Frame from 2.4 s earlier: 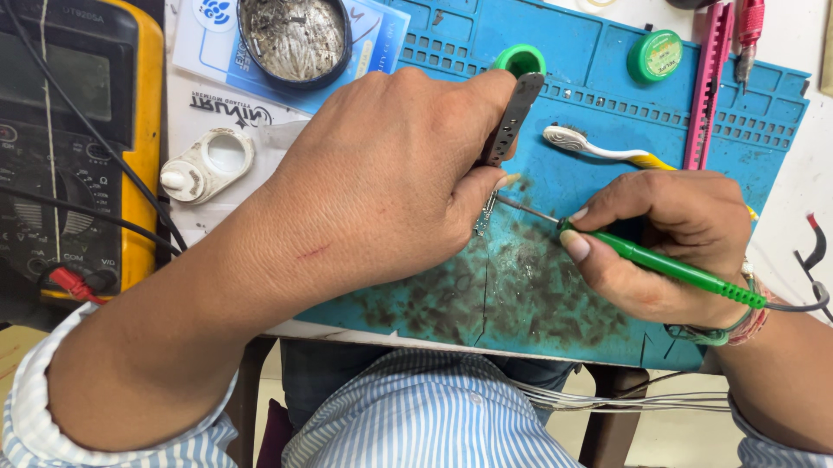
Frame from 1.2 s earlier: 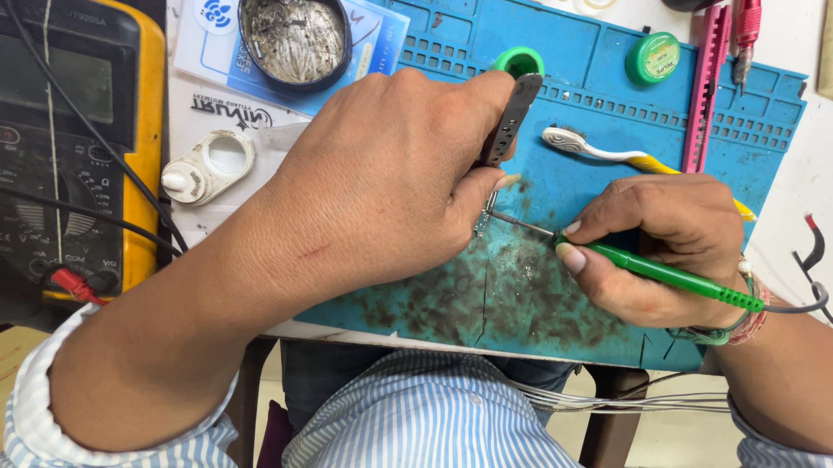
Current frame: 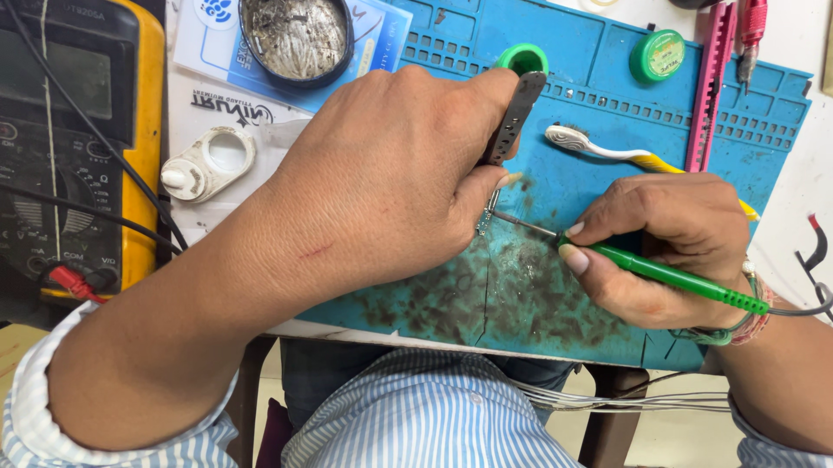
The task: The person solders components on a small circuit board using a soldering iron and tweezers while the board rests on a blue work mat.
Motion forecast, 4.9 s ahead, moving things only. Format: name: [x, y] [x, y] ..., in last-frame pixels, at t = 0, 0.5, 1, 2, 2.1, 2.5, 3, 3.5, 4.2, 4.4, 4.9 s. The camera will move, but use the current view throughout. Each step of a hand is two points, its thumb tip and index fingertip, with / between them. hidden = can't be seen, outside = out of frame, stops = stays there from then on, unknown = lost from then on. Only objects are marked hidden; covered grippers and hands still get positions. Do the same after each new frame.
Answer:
right hand: [574, 244]/[587, 234] [576, 244]/[589, 231] [575, 243]/[588, 233] [574, 246]/[587, 235] [572, 245]/[588, 235] [572, 244]/[586, 234] [576, 244]/[590, 234] [583, 229]/[597, 216] [579, 234]/[594, 220] stops

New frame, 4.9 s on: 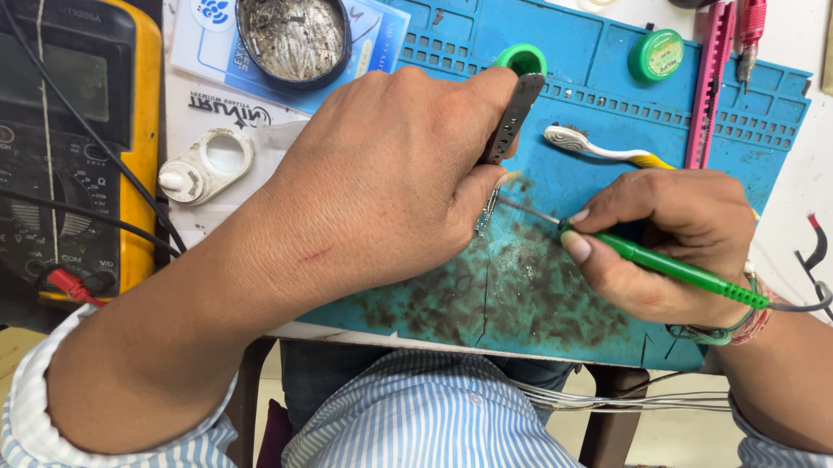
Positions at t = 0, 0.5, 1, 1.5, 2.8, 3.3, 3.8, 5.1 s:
perforated metal tweezers: [500, 144] [502, 146] [502, 147] [502, 147] [500, 148] [501, 148] [500, 148] [428, 61]
left hand: [495, 176]/[484, 126] [499, 178]/[483, 128] [501, 178]/[490, 127] [501, 178]/[486, 128] [496, 176]/[484, 130] [497, 178]/[485, 132] [498, 176]/[483, 134] [455, 254]/[451, 151]
right hand: [577, 239]/[592, 222] [576, 245]/[593, 232] [572, 248]/[585, 238] [580, 234]/[594, 220] [578, 245]/[591, 235] [575, 245]/[589, 234] [575, 247]/[588, 236] [581, 237]/[598, 218]

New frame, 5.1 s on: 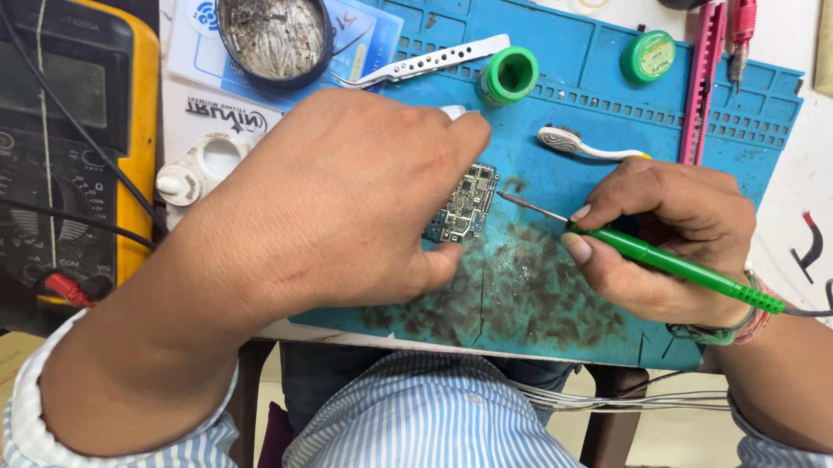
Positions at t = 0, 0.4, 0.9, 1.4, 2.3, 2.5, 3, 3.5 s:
green soldering iron: [647, 252] [648, 251] [644, 272] [637, 274] stops
left hand: [449, 256]/[443, 153] [443, 258]/[437, 170] [445, 259]/[453, 186] stops
right hand: [576, 237]/[593, 217] [581, 232]/[599, 212] [569, 250]/[585, 238] [563, 256]/[580, 245] [558, 256]/[577, 244] [559, 251]/[578, 242] stops

